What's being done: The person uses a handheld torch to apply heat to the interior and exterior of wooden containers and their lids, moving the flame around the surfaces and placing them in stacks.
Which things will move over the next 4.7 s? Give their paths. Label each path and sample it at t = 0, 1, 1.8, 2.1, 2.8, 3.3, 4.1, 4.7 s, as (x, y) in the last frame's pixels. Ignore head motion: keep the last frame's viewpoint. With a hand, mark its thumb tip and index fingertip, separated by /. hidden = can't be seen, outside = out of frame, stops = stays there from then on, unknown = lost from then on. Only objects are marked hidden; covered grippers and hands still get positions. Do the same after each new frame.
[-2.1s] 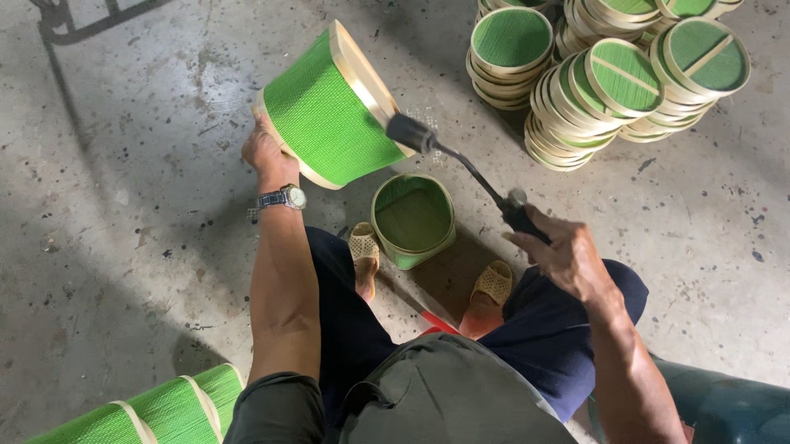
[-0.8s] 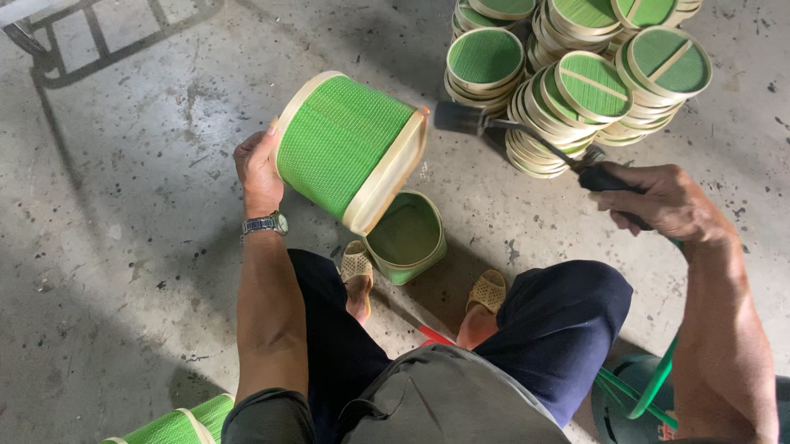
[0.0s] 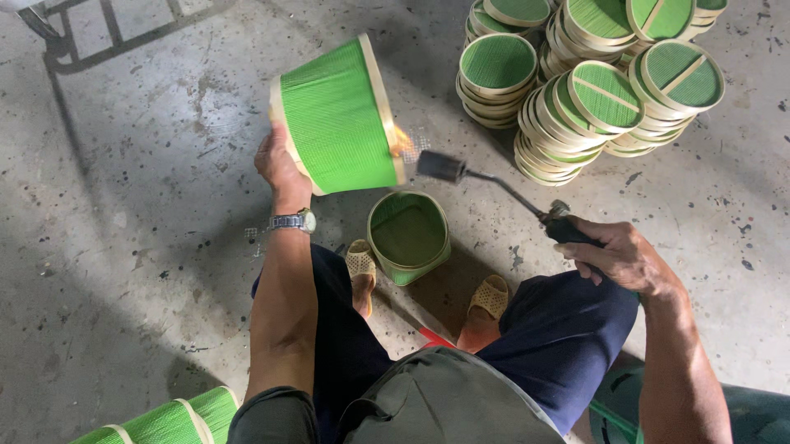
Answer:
handheld gas torch: (512, 192) (532, 150) (533, 120) (548, 113) (543, 111) (545, 111) (536, 118) (463, 196)
green woven basket with wooden base: (337, 117) (387, 126) (476, 159) (475, 169) (475, 222) (462, 188) (446, 161) (446, 161)
left hand: (272, 125)/(285, 121) (389, 175)/(388, 171) (462, 197)/(463, 199) (469, 196)/(471, 194) (446, 189)/(450, 186) (452, 185)/(439, 152) (396, 173)/(378, 159) (336, 151)/(329, 130)
right hand: (563, 249)/(555, 230) (576, 207)/(582, 179) (544, 183)/(563, 157) (553, 178)/(572, 158) (554, 168)/(573, 151) (554, 167)/(574, 149) (548, 171)/(568, 152) (486, 223)/(492, 212)

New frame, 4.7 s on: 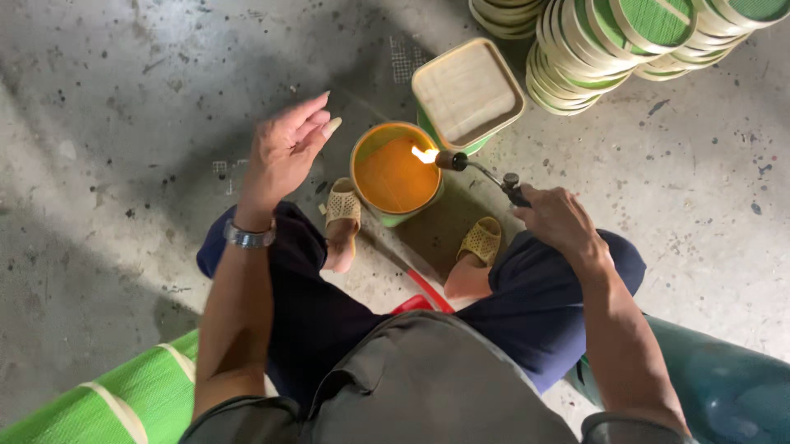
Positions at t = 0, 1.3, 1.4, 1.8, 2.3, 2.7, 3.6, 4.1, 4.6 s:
handheld gas torch: (488, 174) (381, 187) (383, 184) (383, 172) (400, 228) (452, 224) (470, 190) (468, 185) (457, 190)
green woven basket with wooden base: (396, 171) (396, 171) (396, 171) (396, 171) (396, 171) (396, 171) (386, 184) (387, 188) (382, 200)
left hand: (333, 124)/(321, 93) (288, 135)/(272, 118) (285, 135)/(270, 119) (282, 140)/(267, 127) (283, 138)/(270, 133) (283, 139)/(274, 135) (392, 211)/(360, 217) (368, 206)/(339, 206) (358, 216)/(341, 212)
right hand: (512, 210)/(520, 195) (412, 209)/(422, 194) (414, 211)/(423, 195) (417, 200)/(425, 184) (438, 258)/(443, 239) (488, 251)/(494, 234) (499, 230)/(509, 211) (496, 222)/(502, 206) (487, 219)/(494, 211)

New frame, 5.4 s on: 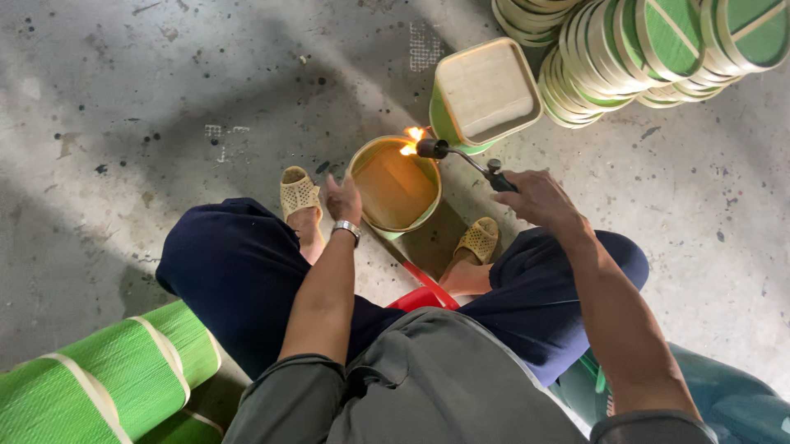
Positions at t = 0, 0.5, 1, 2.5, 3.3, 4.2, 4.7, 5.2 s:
handheld gas torch: (470, 162) (437, 164) (408, 207) (399, 200) (456, 164) (526, 212) (573, 203) (608, 202)
green woven basket with wooden base: (393, 186) (387, 181) (394, 176) (394, 176) (394, 176) (383, 192) (358, 190) (366, 168)
left hand: (349, 175)/(332, 173) (366, 194)/(359, 190) (303, 79)/(284, 48) (250, 94)/(236, 66) (362, 160)/(352, 163) (361, 154)/(355, 160) (271, 122)/(283, 131) (240, 124)/(270, 120)
right hand: (496, 197)/(503, 194) (461, 198)/(469, 185) (431, 229)/(436, 217) (426, 225)/(435, 214) (479, 199)/(489, 187) (566, 266)/(564, 231) (623, 277)/(620, 238) (644, 280)/(644, 245)

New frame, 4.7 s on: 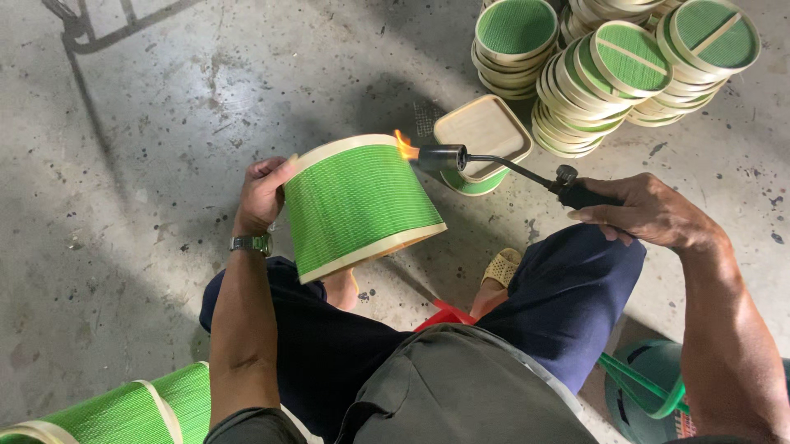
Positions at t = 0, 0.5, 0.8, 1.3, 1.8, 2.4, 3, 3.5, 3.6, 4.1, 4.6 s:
handheld gas torch: (518, 169) (541, 158) (548, 158) (520, 177) (488, 180) (466, 157) (506, 143) (517, 145) (511, 153) (530, 148) (524, 151)
green woven basket with wooden base: (362, 207) (367, 193) (353, 158) (360, 80) (354, 118) (389, 171) (388, 210) (340, 195) (329, 183) (334, 170) (324, 159)
left hand: (292, 164)/(301, 170) (275, 172)/(294, 168) (308, 174)/(326, 166) (305, 149)/(320, 131) (303, 159)/(324, 142) (315, 191)/(360, 186) (328, 193)/(331, 200) (255, 170)/(276, 177) (249, 166)/(269, 173) (253, 143)/(267, 147) (233, 131)/(249, 146)
right hand: (578, 213)/(573, 188) (595, 209)/(591, 186) (598, 210)/(591, 194) (562, 225)/(556, 204) (539, 235)/(532, 209) (518, 203)/(511, 174) (562, 185)/(553, 154) (573, 196)/(566, 170) (575, 203)/(567, 177) (594, 199)/(585, 175) (598, 199)/(591, 171)

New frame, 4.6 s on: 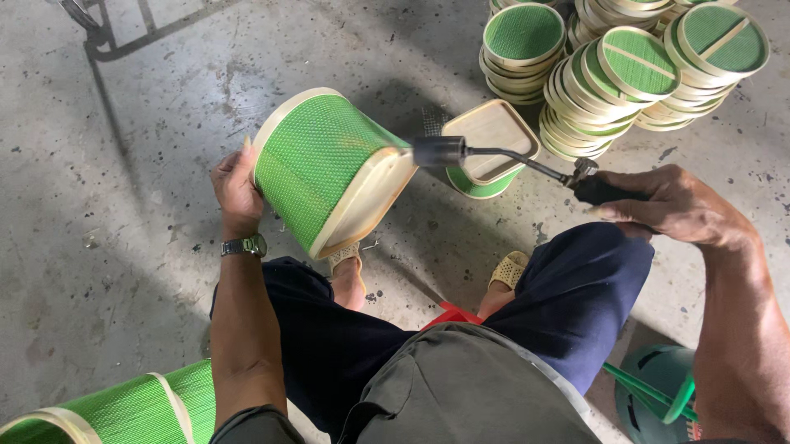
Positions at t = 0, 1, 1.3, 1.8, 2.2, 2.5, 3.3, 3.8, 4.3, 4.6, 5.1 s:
handheld gas torch: (525, 160) (545, 144) (537, 163) (511, 169) (483, 176) (484, 182) (494, 140) (532, 136) (489, 182) (481, 170) (464, 156)
green woven basket with wooden base: (331, 171) (335, 141) (332, 124) (326, 128) (320, 127) (326, 139) (353, 185) (347, 167) (336, 131) (341, 161) (379, 190)
left hand: (244, 145)/(259, 159) (251, 168)/(276, 155) (259, 169)/(282, 154) (253, 181)/(273, 161) (259, 158)/(274, 153) (272, 156)/(289, 164) (283, 161)/(285, 176) (263, 167)/(284, 160) (285, 153)/(298, 146) (283, 170)/(315, 163) (301, 184)/(342, 200)
right hand: (600, 207)/(593, 179) (608, 205)/(601, 182) (592, 214)/(585, 196) (561, 223)/(555, 202) (538, 230)/(533, 202) (537, 228)/(531, 194) (570, 186)/(557, 154) (590, 181)/(586, 162) (543, 222)/(534, 197) (537, 217)/(530, 186) (531, 193)/(515, 168)

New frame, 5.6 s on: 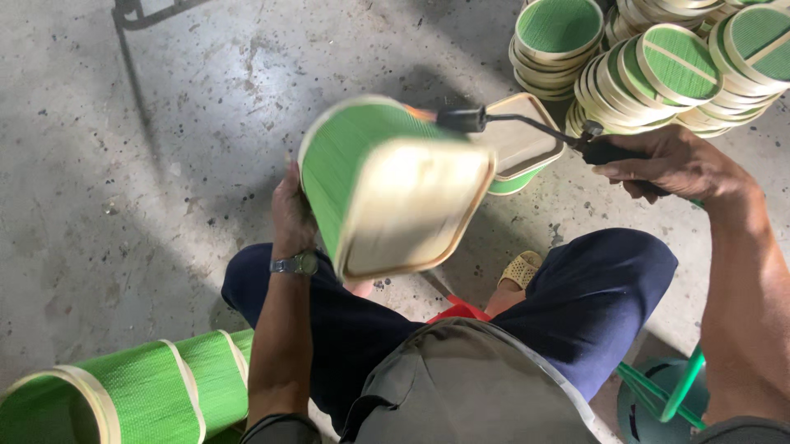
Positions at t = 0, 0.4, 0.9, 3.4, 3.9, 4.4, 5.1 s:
handheld gas torch: (541, 126) (506, 187) (500, 178) (517, 98) (650, 110) outside (787, 62)
green woven basket with wooden base: (389, 187) (359, 104) (348, 148) outside hidden hidden hidden
left hand: (292, 161)/(315, 160) (296, 146)/(315, 134) (299, 156)/(315, 168) outside (295, 243)/(275, 237) (339, 254)/(324, 242) (356, 296)/(355, 297)
right hand: (605, 171)/(599, 152) (560, 219)/(551, 201) (554, 212)/(549, 186) (586, 179)/(599, 162) (658, 193)/(681, 161) (775, 191)/outside (754, 135)/outside

